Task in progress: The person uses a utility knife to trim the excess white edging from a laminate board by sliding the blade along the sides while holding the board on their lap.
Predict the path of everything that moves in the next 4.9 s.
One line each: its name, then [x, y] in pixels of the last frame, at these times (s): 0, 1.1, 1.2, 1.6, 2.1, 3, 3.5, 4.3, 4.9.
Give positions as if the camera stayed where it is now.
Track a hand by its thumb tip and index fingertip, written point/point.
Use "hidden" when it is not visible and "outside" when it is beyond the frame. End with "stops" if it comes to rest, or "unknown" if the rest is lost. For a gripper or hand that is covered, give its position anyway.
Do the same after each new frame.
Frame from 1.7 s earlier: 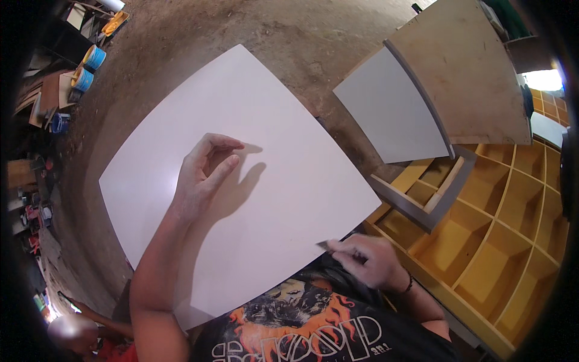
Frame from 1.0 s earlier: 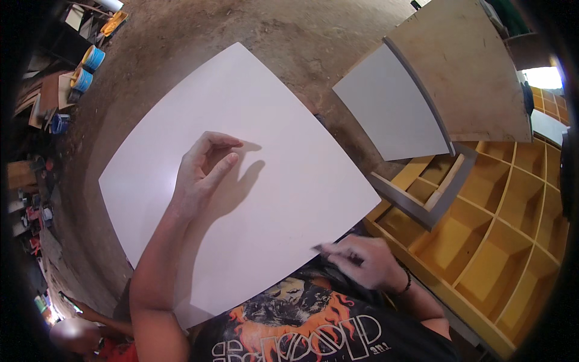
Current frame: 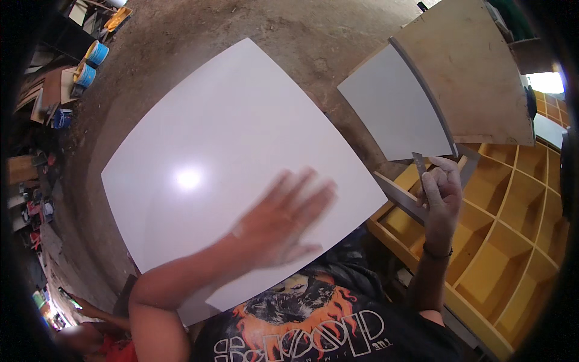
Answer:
white laminate board: [240, 172] [245, 176] [247, 175] [249, 174] [250, 173] [250, 172] [250, 172] [252, 169] [253, 168]
utility knife blade: [421, 168] [381, 197] [385, 195] [381, 201] [389, 186] [373, 178] [374, 179] [406, 146] [374, 178]
left hand: [319, 251]/[333, 197] [250, 168]/[245, 118] [252, 169]/[246, 118] [259, 169]/[244, 118] [253, 165]/[248, 119] unknown
right hand: [425, 174]/[428, 160] [390, 202]/[387, 194] [391, 202]/[389, 195] [389, 209]/[387, 201] [396, 193]/[394, 184] [382, 169]/[379, 166] [379, 176]/[375, 173] [412, 147]/[411, 138] [385, 178]/[380, 171]

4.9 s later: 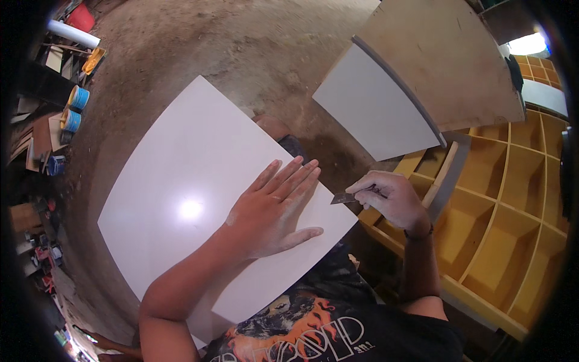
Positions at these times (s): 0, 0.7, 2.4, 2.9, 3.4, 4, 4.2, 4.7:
utility knife blade: [346, 197] [345, 210] [266, 120] [276, 134] [271, 137] [268, 128] [269, 135] [268, 123]
left hand: [320, 233]/[315, 170] [320, 234]/[316, 170] [162, 132]/[153, 140] stops
right hand: [357, 196]/[351, 189] [360, 197]/[354, 193] [274, 119]/[273, 117] [281, 128]/[282, 125] [278, 127]/[279, 123] stops

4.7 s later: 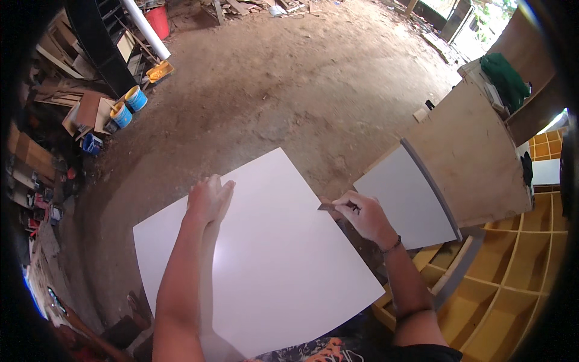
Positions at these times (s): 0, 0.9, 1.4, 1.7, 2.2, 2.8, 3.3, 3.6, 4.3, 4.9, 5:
white laminate board: [253, 259] [254, 259] [255, 258] [254, 259] [255, 259] [250, 257] [247, 252] stops
utility knife blade: [331, 207] [319, 213] [334, 200] [330, 208] [328, 220] [285, 175] [276, 167] [279, 166] [268, 181] [264, 188] [274, 169]
right hand: [335, 212]/[336, 208] [327, 210]/[329, 208] [341, 202]/[341, 200] [339, 208]/[339, 207] [336, 215]/[337, 212] [290, 174]/[297, 170] [281, 166]/[288, 162] [283, 164]/[289, 160] [276, 178]/[281, 174] [269, 186]/[275, 184] [272, 177]/[278, 176]

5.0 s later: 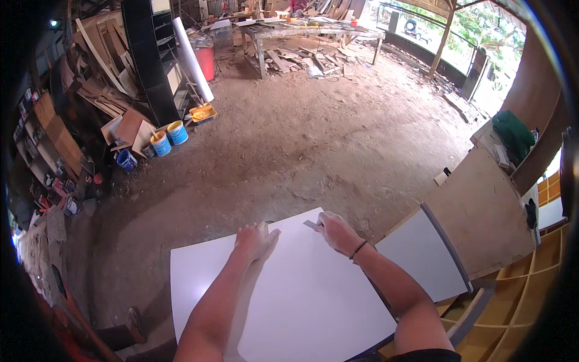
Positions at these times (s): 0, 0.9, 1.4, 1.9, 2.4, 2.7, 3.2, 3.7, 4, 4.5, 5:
utility knife blade: [313, 225] [315, 217] [309, 231] [306, 236] [327, 217] [338, 207] [348, 204] [355, 204] [347, 206] [344, 227] hidden
left hand: [277, 232]/[262, 232] [278, 233]/[262, 233] [278, 233]/[262, 233] [274, 231]/[262, 227] [323, 264]/[312, 235] [306, 250]/[298, 225] [334, 239]/[319, 211] [347, 279]/[340, 242] [335, 351]/[352, 317] [171, 248]/[169, 258] [165, 244]/[182, 243]
right hand: [310, 232]/[316, 232] [320, 220]/[325, 220] [317, 228]/[321, 228] [307, 239]/[312, 238] [327, 216]/[329, 218] [339, 210]/[340, 214] [350, 209]/[349, 212] [356, 209]/[355, 211] [351, 209]/[349, 211] [345, 225]/[342, 227] [330, 240]/[334, 242]

